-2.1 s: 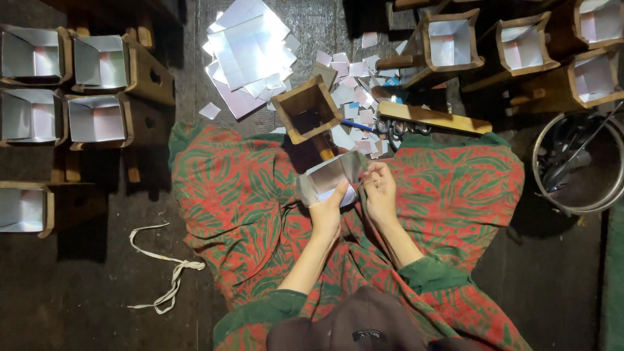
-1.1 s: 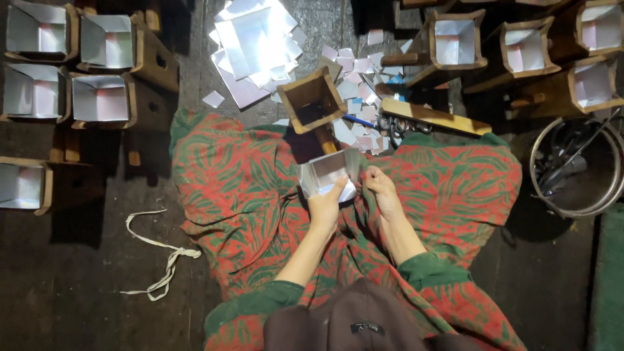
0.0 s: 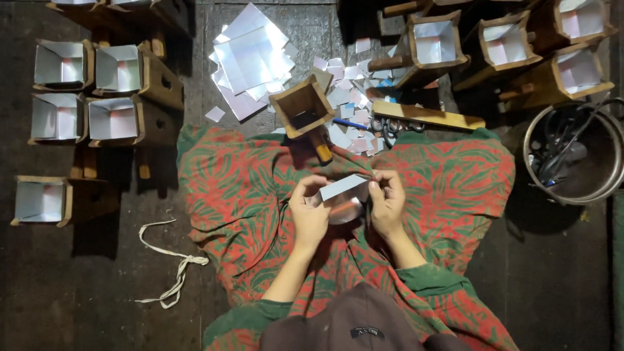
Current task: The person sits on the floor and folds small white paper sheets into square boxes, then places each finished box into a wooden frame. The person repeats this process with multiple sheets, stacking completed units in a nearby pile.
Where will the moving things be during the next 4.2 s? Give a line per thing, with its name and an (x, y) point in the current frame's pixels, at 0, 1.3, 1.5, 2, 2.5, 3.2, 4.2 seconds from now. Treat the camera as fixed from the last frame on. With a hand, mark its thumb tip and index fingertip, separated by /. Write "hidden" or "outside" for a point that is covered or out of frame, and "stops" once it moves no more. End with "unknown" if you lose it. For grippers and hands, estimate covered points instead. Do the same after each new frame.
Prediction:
partly folded silver sheet box: (343, 198) (341, 202) (341, 202) (340, 203) (330, 211) (345, 175) (331, 179)
left hand: (339, 190)/(325, 179) (330, 192)/(321, 192) (331, 193)/(322, 191) (333, 190)/(323, 188) (331, 201)/(322, 184) (342, 194)/(312, 176) (342, 190)/(336, 193)
right hand: (373, 180)/(374, 179) (366, 168)/(375, 166) (358, 170)/(370, 166) (356, 172)/(369, 167) (376, 171)/(378, 166) (365, 171)/(370, 172) (367, 172)/(369, 170)

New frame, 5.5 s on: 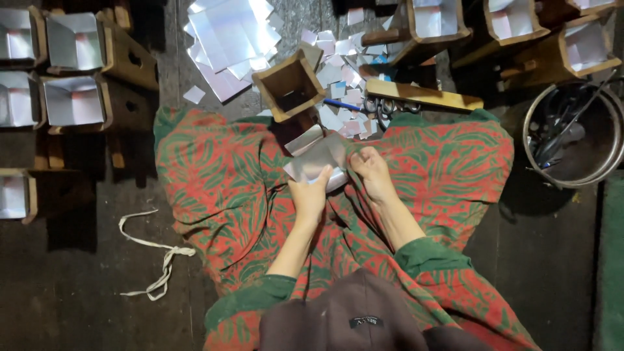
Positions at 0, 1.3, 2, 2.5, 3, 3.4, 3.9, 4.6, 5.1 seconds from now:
partly folded silver sheet box: (318, 162) (335, 187) (335, 186) (334, 185) (333, 186) (332, 186) (332, 187) (334, 200) (335, 199)
left hand: (334, 168)/(304, 166) (332, 178)/(310, 187) (335, 175)/(312, 181) (333, 174)/(313, 179) (334, 174)/(314, 179) (335, 173)/(315, 178) (332, 173)/(312, 174) (325, 182)/(318, 171) (323, 181)/(312, 173)
right hand: (359, 152)/(364, 154) (362, 154)/(371, 156) (354, 160)/(368, 158) (364, 155)/(371, 153) (360, 158)/(369, 147) (356, 155)/(368, 154) (369, 153)/(377, 153) (333, 183)/(334, 166) (332, 175)/(340, 162)

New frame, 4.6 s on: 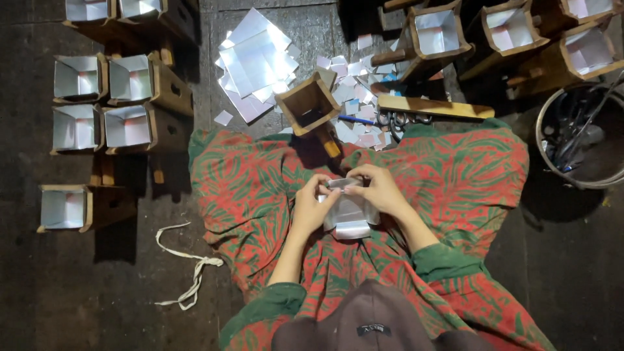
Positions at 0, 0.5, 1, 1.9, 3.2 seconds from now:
left hand: (338, 192)/(331, 183) (336, 191)/(326, 184) (338, 194)/(326, 189) (334, 186)/(326, 189) (330, 189)/(323, 192)
right hand: (347, 193)/(347, 177) (345, 186)/(352, 173) (341, 181)/(360, 179) (357, 189)/(359, 181) (349, 181)/(353, 179)

